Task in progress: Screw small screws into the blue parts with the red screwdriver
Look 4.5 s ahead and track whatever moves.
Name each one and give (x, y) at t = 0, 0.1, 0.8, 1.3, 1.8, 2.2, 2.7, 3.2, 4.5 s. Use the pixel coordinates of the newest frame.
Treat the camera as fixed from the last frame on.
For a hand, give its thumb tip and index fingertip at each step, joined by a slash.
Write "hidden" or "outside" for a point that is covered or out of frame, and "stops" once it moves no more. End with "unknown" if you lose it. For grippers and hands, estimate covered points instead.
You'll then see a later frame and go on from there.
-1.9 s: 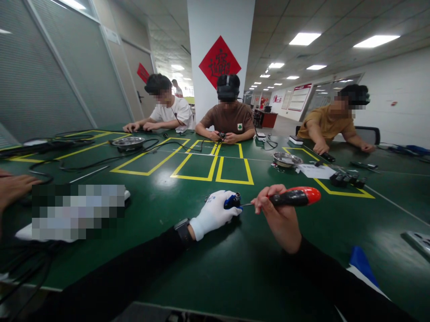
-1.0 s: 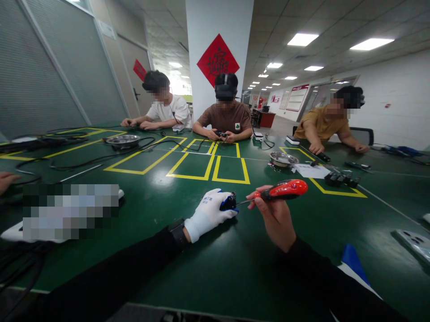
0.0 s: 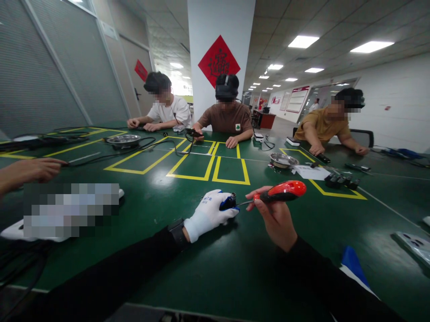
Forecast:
red and black screwdriver: (277, 193) (280, 193) (309, 190) (286, 189) (276, 195) (266, 199) (260, 196) (251, 194) (264, 191)
left hand: (238, 209)/(232, 206) (238, 209)/(232, 206) (238, 213)/(233, 189) (233, 212)/(231, 188) (232, 210)/(233, 189) (230, 206)/(229, 183) (211, 188)/(206, 178) (214, 194)/(208, 181) (212, 182)/(215, 190)
right hand: (257, 199)/(250, 196) (257, 198)/(251, 196) (290, 186)/(287, 186) (268, 186)/(266, 184) (258, 191)/(257, 187) (254, 192)/(251, 193) (252, 195)/(254, 191) (252, 193)/(251, 192) (260, 191)/(263, 189)

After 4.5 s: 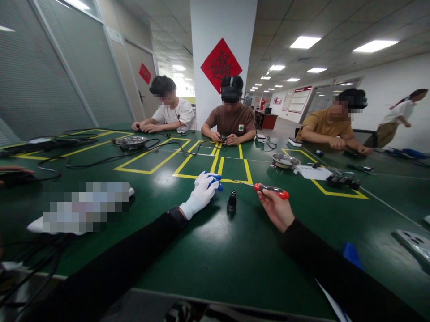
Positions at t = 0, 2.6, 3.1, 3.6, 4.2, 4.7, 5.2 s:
red and black screwdriver: (267, 190) (245, 219) stops
left hand: (217, 182)/(220, 189) (229, 195)/(231, 203) (232, 196)/(233, 203) (233, 197)/(234, 207) (236, 216)/(236, 181) (236, 210)/(239, 194) (235, 211)/(239, 192)

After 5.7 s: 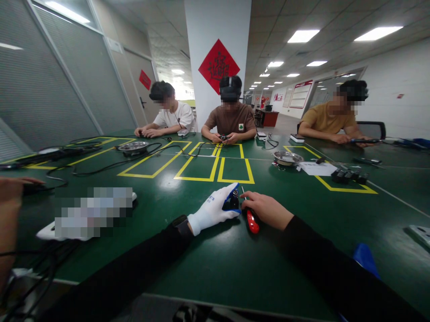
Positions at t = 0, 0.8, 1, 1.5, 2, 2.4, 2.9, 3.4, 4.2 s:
red and black screwdriver: (251, 218) (280, 181) (279, 188) (275, 189) (278, 187) (282, 205) (272, 183) (277, 195) (279, 191)
left hand: (239, 213)/(239, 184) (243, 206)/(243, 192) (242, 208)/(243, 193) (240, 209)/(242, 193) (241, 207)/(241, 192) (240, 205)/(241, 198) (240, 205)/(241, 198) (242, 208)/(242, 194) (241, 205)/(240, 201)
right hand: (252, 207)/(243, 210) (265, 189)/(261, 186) (260, 194)/(256, 190) (256, 197)/(251, 192) (258, 195)/(254, 190) (250, 198)/(261, 201) (256, 191)/(254, 186) (253, 198)/(255, 196) (254, 194)/(257, 192)

